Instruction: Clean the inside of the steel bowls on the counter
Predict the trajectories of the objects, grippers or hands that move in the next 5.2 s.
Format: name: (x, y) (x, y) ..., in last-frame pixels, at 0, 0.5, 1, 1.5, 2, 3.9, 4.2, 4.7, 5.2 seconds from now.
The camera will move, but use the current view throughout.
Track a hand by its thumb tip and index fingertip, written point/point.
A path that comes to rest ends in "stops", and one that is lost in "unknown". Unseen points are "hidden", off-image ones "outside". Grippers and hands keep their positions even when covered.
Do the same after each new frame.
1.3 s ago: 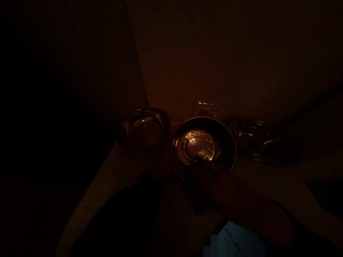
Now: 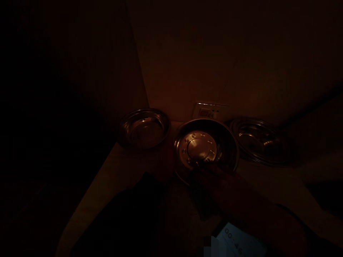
dark cleaning cloth: (199, 187) (199, 187) (198, 186) (192, 187) (207, 181) (194, 146) (194, 159) (181, 157) (180, 161)
right hand: (204, 187)/(193, 175) (207, 188)/(190, 182) (201, 185)/(194, 168) (193, 189)/(183, 169) (209, 189)/(199, 172) (198, 154)/(189, 146) (195, 166)/(185, 163) (184, 163)/(173, 159) (177, 159)/(167, 147)

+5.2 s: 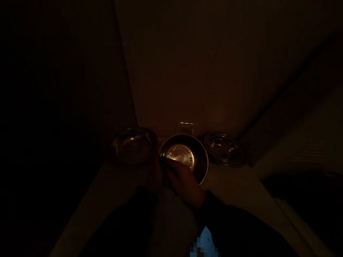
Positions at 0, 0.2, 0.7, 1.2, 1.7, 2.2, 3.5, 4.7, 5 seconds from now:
deep steel bowl: (183, 161) (185, 164) (182, 162) (183, 163) (183, 163) (183, 163) (185, 166) (189, 175) (189, 166)
dark cleaning cloth: (168, 172) (184, 186) (168, 184) (172, 184) (186, 175) (170, 186) (181, 185) (183, 199) (182, 195)
left hand: (157, 154)/(162, 151) (157, 152)/(165, 153) (154, 155)/(161, 152) (155, 155)/(161, 151) (158, 152)/(165, 151) (156, 154)/(162, 150) (161, 155)/(165, 153) (159, 162)/(164, 162) (154, 166)/(154, 161)
right hand: (165, 170)/(156, 161) (185, 188)/(174, 182) (167, 185)/(160, 173) (172, 182)/(164, 176) (196, 184)/(185, 175) (171, 185)/(163, 176) (183, 192)/(174, 184) (183, 206)/(175, 190) (184, 199)/(176, 184)

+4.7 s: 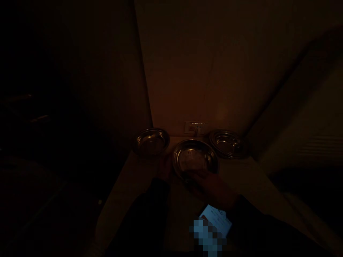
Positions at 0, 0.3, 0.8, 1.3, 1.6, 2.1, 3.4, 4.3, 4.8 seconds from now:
deep steel bowl: (195, 161) (194, 154) stops
dark cleaning cloth: (191, 180) (189, 176) (188, 172) (185, 168) stops
left hand: (171, 153)/(175, 154) (167, 155)/(167, 153) (160, 153)/(161, 149) (160, 149)/(162, 146) (158, 148)/(160, 146) (156, 146)/(159, 142) (155, 145)/(157, 143) (156, 149)/(157, 148) (158, 153)/(160, 153)
right hand: (191, 184)/(184, 173) (191, 180)/(185, 168) (191, 178)/(185, 166) (189, 173)/(181, 163) stops

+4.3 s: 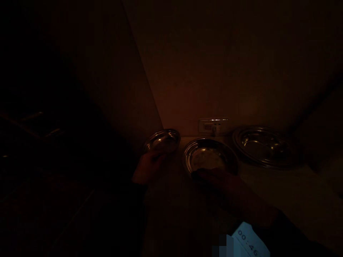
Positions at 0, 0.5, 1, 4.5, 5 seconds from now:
dark cleaning cloth: (198, 178) (199, 178) (198, 178) (242, 160) (226, 159)
right hand: (207, 187)/(196, 173) (206, 186)/(195, 172) (207, 187)/(196, 173) (241, 168)/(235, 156) (226, 171)/(220, 160)

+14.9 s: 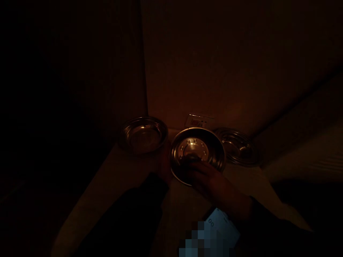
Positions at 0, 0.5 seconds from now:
dark cleaning cloth: (189, 168) (178, 156)
right hand: (193, 180)/(184, 175) (178, 163)/(171, 159)

